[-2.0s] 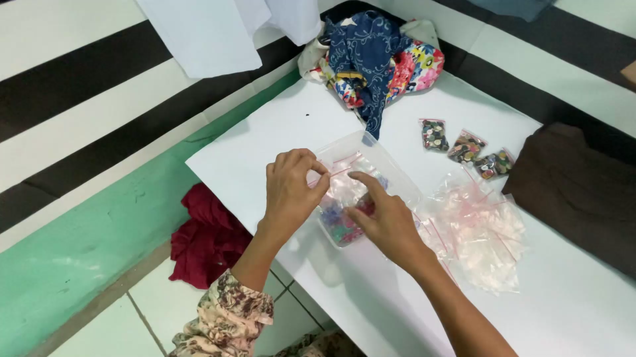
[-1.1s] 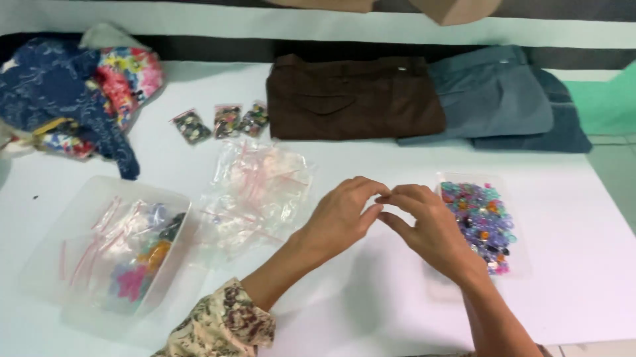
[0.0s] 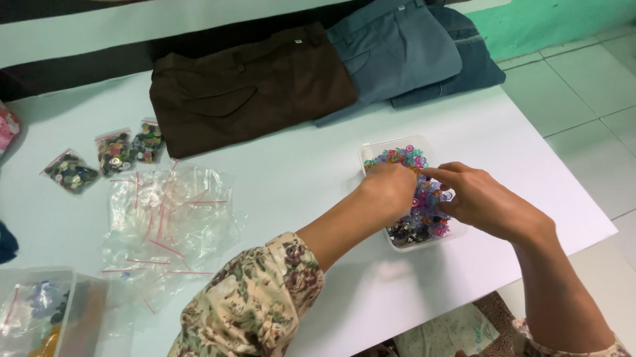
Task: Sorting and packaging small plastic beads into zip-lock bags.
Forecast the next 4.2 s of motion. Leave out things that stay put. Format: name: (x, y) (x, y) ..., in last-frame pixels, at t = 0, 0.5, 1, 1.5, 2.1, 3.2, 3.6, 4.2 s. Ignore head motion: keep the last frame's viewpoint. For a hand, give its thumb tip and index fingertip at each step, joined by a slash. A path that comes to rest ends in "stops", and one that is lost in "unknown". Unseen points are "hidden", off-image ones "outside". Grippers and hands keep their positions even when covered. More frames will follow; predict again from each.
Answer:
left hand: (390, 206)/(396, 203) (391, 209)/(394, 170) (401, 204)/(407, 172) (385, 224)/(397, 203) (393, 184)/(394, 160) (393, 181)/(398, 178) (402, 199)/(402, 186) (371, 195)/(371, 186)
right hand: (446, 206)/(415, 169) (427, 212)/(411, 156) (429, 208)/(417, 164) (416, 242)/(410, 185) (418, 193)/(407, 159) (426, 179)/(414, 172) (416, 181)/(412, 170) (393, 180)/(394, 169)

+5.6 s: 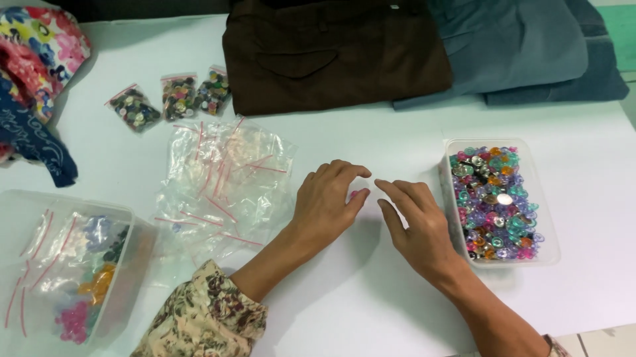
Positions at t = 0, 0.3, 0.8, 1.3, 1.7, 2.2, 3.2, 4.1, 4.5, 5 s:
pink round bead: hidden hidden hidden hidden (396, 229) (365, 217) (365, 214) stops
left hand: (363, 194)/(365, 176) (436, 208)/(441, 195) (439, 211)/(443, 217) (464, 204)/(454, 193) (370, 201)/(364, 203) (351, 213)/(348, 211) (355, 217)/(350, 208) (445, 223)/(452, 227) (466, 223)/(466, 221) (436, 218)/(423, 207)
right hand: (383, 200)/(378, 181) (469, 204)/(464, 190) (482, 219)/(478, 211) (495, 189)/(499, 175) (397, 232)/(397, 220) (368, 219)/(366, 209) (366, 216)/(362, 203) (485, 232)/(487, 220) (488, 237)/(487, 222) (461, 219)/(469, 208)

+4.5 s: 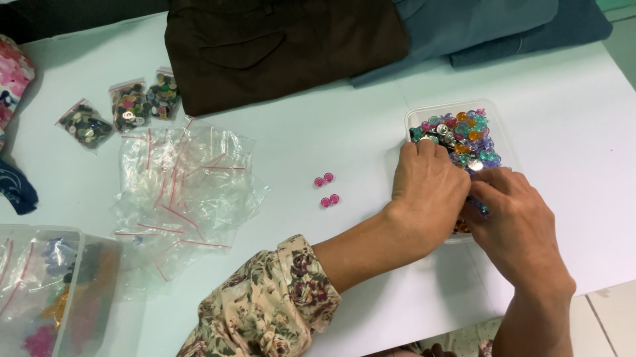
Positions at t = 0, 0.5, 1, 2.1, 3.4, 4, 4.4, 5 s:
pink round bead: hidden (398, 189) (333, 226) hidden hidden (335, 223) stops
pink round bead: hidden (429, 188) (344, 226) hidden hidden (345, 219) stops
pink round bead: hidden hidden hidden hidden (382, 232) (350, 245) stops
left hand: (442, 196)/(442, 194) (400, 196)/(386, 186) (329, 230)/(325, 224) (412, 234)/(404, 222) (323, 244)/(337, 243) (342, 258)/(329, 255) (388, 219)/(380, 222) (421, 137)/(418, 135)
right hand: (467, 208)/(463, 192) (427, 194)/(432, 181) (344, 230)/(341, 221) (429, 226)/(426, 217) (383, 234)/(383, 229) (353, 248)/(352, 242) (398, 232)/(399, 219) (456, 126)/(457, 118)

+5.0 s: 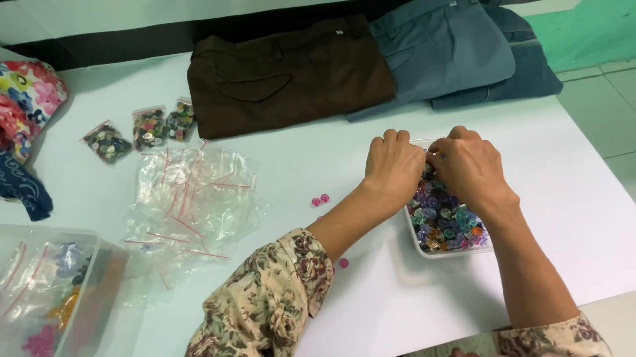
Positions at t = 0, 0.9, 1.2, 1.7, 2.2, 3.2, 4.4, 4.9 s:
small clear zip-lock bag: hidden hidden hidden hidden hidden (226, 226) (286, 217) (283, 214)
pink round bead: hidden (329, 175) (317, 184) (320, 184) hidden hidden (284, 195) (284, 195)
pink round bead: hidden (343, 178) (325, 184) (322, 183) hidden hidden (291, 194) (291, 194)
left hand: (407, 169)/(404, 167) (317, 177)/(313, 175) (303, 185)/(302, 186) (300, 186)/(302, 186) (237, 210)/(231, 208) (221, 236)/(215, 198) (282, 222)/(277, 221) (276, 222)/(271, 224)
right hand: (437, 161)/(437, 154) (347, 181)/(346, 172) (329, 184)/(330, 179) (326, 185)/(325, 177) (254, 209)/(250, 199) (254, 220)/(253, 225) (293, 211)/(291, 210) (288, 215)/(294, 215)

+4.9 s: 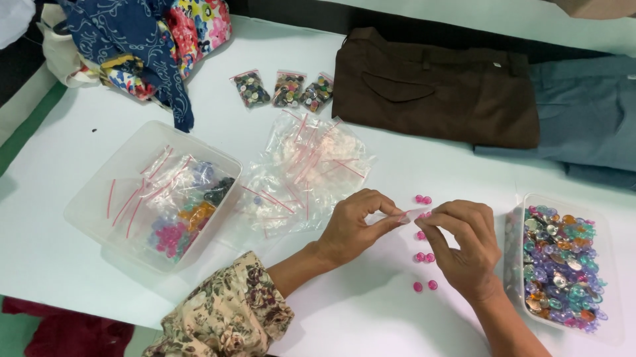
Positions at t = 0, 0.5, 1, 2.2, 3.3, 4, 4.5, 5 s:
small clear zip-lock bag: (414, 215) (410, 217) (410, 219) (396, 230) (395, 222) (398, 224) (391, 213) (394, 214)
left hand: (404, 220)/(397, 219) (407, 223)/(403, 221) (408, 225)/(397, 221) (403, 252)/(419, 214) (402, 243)/(408, 209) (404, 247)/(410, 211) (404, 234)/(404, 192) (405, 236)/(407, 194)
right hand: (418, 218)/(429, 220) (424, 216)/(422, 215) (419, 218)/(421, 220) (413, 237)/(412, 245) (435, 199)/(435, 191) (427, 197)/(426, 196) (423, 213)/(421, 203) (432, 205)/(435, 194)

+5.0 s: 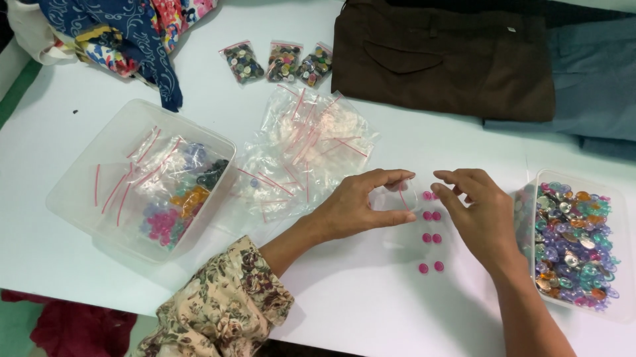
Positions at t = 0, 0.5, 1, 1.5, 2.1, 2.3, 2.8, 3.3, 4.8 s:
pink round bead: (436, 216) (436, 216) (436, 216) (436, 216) (428, 205) (426, 202) hidden hidden hidden
left hand: (409, 221)/(410, 176) (409, 223)/(410, 178) (410, 224)/(411, 179) (411, 223)/(413, 181) (411, 223)/(412, 182) (411, 224)/(411, 181) (411, 225)/(414, 182) (411, 224)/(412, 184) (410, 232)/(415, 189)
right hand: (436, 187)/(439, 175) (426, 202)/(423, 191) (432, 192)/(431, 178) (441, 191)/(436, 181) (422, 216)/(417, 220) (426, 208)/(426, 195) (429, 201)/(425, 187) (428, 239)/(423, 230) (437, 207)/(431, 195)

